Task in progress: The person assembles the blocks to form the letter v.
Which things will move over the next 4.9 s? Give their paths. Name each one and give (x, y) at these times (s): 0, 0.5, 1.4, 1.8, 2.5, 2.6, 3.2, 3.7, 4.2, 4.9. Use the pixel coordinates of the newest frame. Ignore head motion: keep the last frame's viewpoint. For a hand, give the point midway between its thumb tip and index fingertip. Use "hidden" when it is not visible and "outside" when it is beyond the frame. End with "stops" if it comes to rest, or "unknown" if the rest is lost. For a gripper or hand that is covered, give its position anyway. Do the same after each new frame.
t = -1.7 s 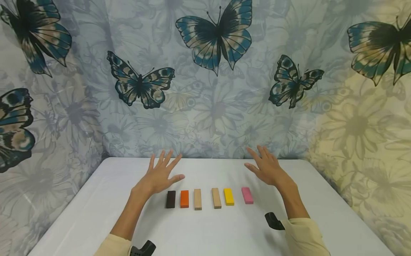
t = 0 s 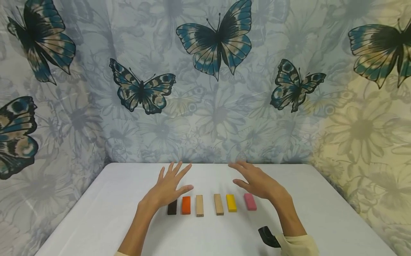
right hand: (238, 174) (236, 183) (230, 214) (229, 217) (225, 222) (224, 223) (223, 223) (224, 224) (224, 223) (226, 203)

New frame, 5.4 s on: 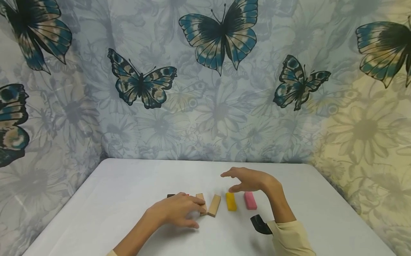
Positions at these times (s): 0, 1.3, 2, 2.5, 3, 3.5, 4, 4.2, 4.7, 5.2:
yellow block: (231, 202) (229, 201) (227, 184) (221, 189) stops
right hand: (230, 187) (237, 206) (232, 186) (225, 191) (227, 190) (226, 193) (226, 193) (225, 193) (226, 191) (236, 192)

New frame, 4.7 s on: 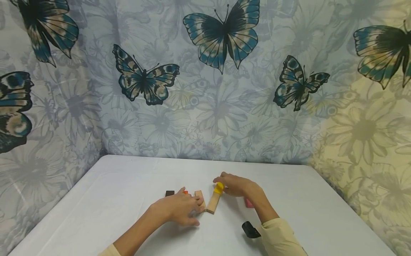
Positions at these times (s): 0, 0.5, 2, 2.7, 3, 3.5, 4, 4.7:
pink block: (249, 202) (249, 202) (247, 198) (245, 194) (241, 186) (231, 176) (224, 176) (222, 177)
right hand: (225, 189) (236, 190) (253, 203) (249, 198) (246, 189) (234, 180) (229, 177) (226, 180)

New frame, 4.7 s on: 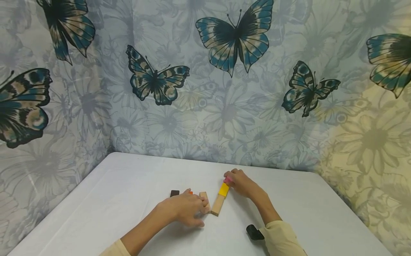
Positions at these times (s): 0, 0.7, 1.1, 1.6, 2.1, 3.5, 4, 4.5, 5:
orange block: (191, 193) (191, 193) (191, 193) (191, 193) (191, 193) (191, 193) (191, 200) (195, 192) (204, 182)
left hand: (209, 224) (209, 224) (209, 224) (210, 224) (210, 224) (194, 205) (194, 205) (197, 198) (207, 188)
right hand: (232, 182) (233, 186) (233, 186) (233, 186) (237, 189) stops

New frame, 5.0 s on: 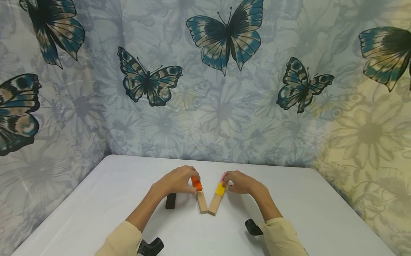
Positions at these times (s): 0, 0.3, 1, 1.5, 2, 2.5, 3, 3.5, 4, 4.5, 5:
left hand: (202, 187) (204, 187) (204, 187) (205, 188) (205, 188) (204, 188) (204, 188) (206, 185) (198, 186) (183, 200) (178, 209)

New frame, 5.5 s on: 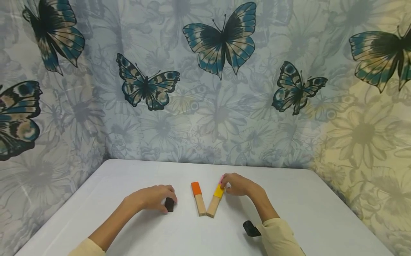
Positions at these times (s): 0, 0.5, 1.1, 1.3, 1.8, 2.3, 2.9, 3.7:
dark brown block: (170, 204) (169, 200) (185, 186) (189, 180) (191, 176) (193, 178) stops
left hand: (175, 212) (176, 208) (191, 191) (196, 184) (199, 179) (201, 181) (204, 184) (203, 184)

